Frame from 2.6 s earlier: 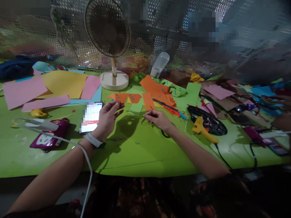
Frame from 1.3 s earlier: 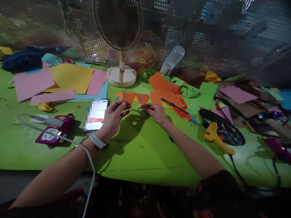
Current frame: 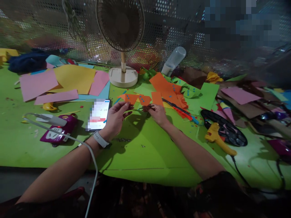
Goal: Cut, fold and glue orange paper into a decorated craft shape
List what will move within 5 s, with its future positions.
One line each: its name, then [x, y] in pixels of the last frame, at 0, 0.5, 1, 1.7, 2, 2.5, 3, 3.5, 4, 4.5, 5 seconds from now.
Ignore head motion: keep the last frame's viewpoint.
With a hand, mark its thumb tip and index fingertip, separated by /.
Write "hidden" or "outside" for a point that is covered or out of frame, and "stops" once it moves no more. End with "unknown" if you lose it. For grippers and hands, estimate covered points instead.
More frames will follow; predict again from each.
orange paper cutout with blue dots: [135, 99] [135, 99] [136, 103] [136, 106] [137, 106] [138, 106] [138, 106] [146, 110] [146, 113] stops
metal tweezers: [147, 107] [148, 107] [151, 104] [150, 105] [150, 105] [152, 104] [151, 104] [152, 103] [150, 109] [149, 109] [147, 109]
left hand: [130, 104]/[128, 104] [129, 103]/[127, 104] [134, 108]/[133, 108] [137, 111]/[135, 111] [137, 111]/[135, 111] [138, 112]/[136, 111] [138, 112]/[135, 111] [143, 117]/[142, 116] [143, 116]/[143, 117] [144, 116]/[142, 118] [142, 115]/[140, 117]
right hand: [144, 106]/[143, 110] [144, 106]/[143, 109] [147, 102]/[145, 105] [147, 104]/[144, 105] [147, 104]/[144, 105] [150, 103]/[148, 102] [148, 104]/[147, 103] [148, 103]/[144, 97] [144, 109]/[143, 110] [144, 108]/[141, 111] [143, 109]/[140, 111]

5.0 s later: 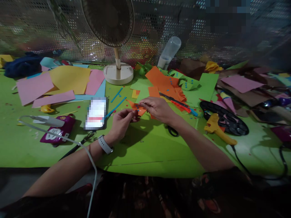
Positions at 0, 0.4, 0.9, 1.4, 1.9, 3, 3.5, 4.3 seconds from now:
orange paper cutout with blue dots: [140, 108] [139, 109] [139, 108] [139, 108] [139, 107] [143, 111] [149, 110] [151, 115]
metal tweezers: [143, 105] [142, 105] [143, 105] [143, 104] [143, 104] [146, 105] [170, 98] [163, 114]
right hand: [138, 105]/[136, 107] [138, 104]/[135, 107] [139, 104]/[136, 105] [139, 103]/[136, 106] [139, 104]/[135, 105] [141, 105]/[138, 106] [167, 99]/[159, 100] [156, 115]/[156, 115]

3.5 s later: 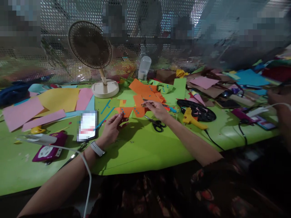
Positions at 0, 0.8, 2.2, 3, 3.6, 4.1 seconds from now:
orange paper cutout with blue dots: [130, 111] [130, 117] [136, 107] [137, 113] [131, 88] [126, 93]
metal tweezers: [148, 102] [146, 115] [153, 102] [150, 109] [140, 87] hidden
left hand: [123, 115]/[122, 115] [127, 118]/[125, 121] [119, 112]/[120, 119] stops
right hand: [145, 102]/[142, 104] [140, 117]/[142, 118] [146, 109]/[146, 110] [148, 111]/[149, 112] [137, 94]/[137, 96] [141, 103]/[140, 104]

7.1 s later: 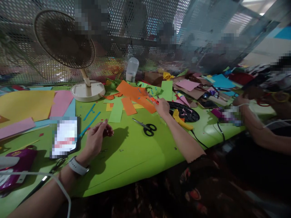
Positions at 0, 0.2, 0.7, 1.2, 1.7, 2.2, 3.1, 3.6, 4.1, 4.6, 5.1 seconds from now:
small orange paper rectangle: [129, 107] [129, 107] [128, 107] [124, 104] [111, 109] stops
red-orange craft knife: [154, 101] [152, 100] [160, 104] stops
left hand: [108, 121]/[111, 129] [109, 121]/[111, 129] [110, 122]/[113, 131] [110, 123]/[113, 132] [107, 123]/[111, 131] [110, 122]/[112, 131] [123, 107]/[124, 105] [131, 114]/[128, 106] [129, 107]/[125, 100] [127, 103]/[125, 98] [124, 100]/[122, 95]
right hand: [155, 102]/[155, 102] [157, 102]/[157, 100] [133, 107]/[133, 105] [111, 114]/[116, 107] [98, 120]/[107, 108] [132, 106]/[135, 101] [143, 117]/[140, 116] [139, 120]/[136, 119] [142, 115]/[141, 106] [140, 117]/[139, 111] [138, 101]/[136, 100]

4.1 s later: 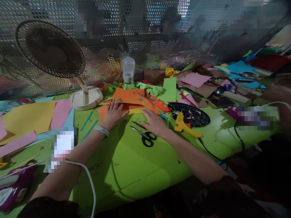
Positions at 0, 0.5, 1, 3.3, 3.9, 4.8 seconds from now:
large notched orange paper sheet: [131, 107] [131, 107] [126, 104] [117, 127] [123, 150] [118, 144]
left hand: [128, 112]/[123, 105] [126, 109]/[123, 103] [121, 106]/[120, 99] [86, 133]/[89, 129] [100, 172]/[110, 168] [115, 154]/[106, 163]
right hand: [141, 122]/[140, 111] [139, 124]/[138, 116] [135, 106]/[134, 105] [134, 149]/[128, 140] [153, 147]/[145, 145] [138, 158]/[133, 145]

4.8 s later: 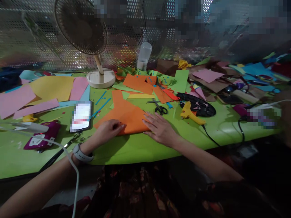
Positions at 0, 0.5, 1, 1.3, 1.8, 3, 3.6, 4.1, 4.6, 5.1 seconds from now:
large notched orange paper sheet: [128, 118] [129, 116] [130, 116] [130, 116] [133, 114] [133, 120] [130, 118] [132, 118] stops
left hand: [125, 125]/[116, 131] [124, 123]/[118, 127] [123, 122]/[118, 125] [123, 121]/[117, 126] [121, 118]/[116, 121] [117, 122]/[114, 130] [119, 115]/[111, 123] [136, 145]/[137, 124] [137, 143]/[137, 120] [136, 141]/[136, 120]
right hand: [145, 132]/[141, 121] [143, 132]/[139, 123] [143, 136]/[140, 124] [143, 137]/[141, 124] [157, 115]/[161, 99] [150, 120]/[148, 113] [143, 125]/[138, 117] [142, 128]/[139, 117] stops

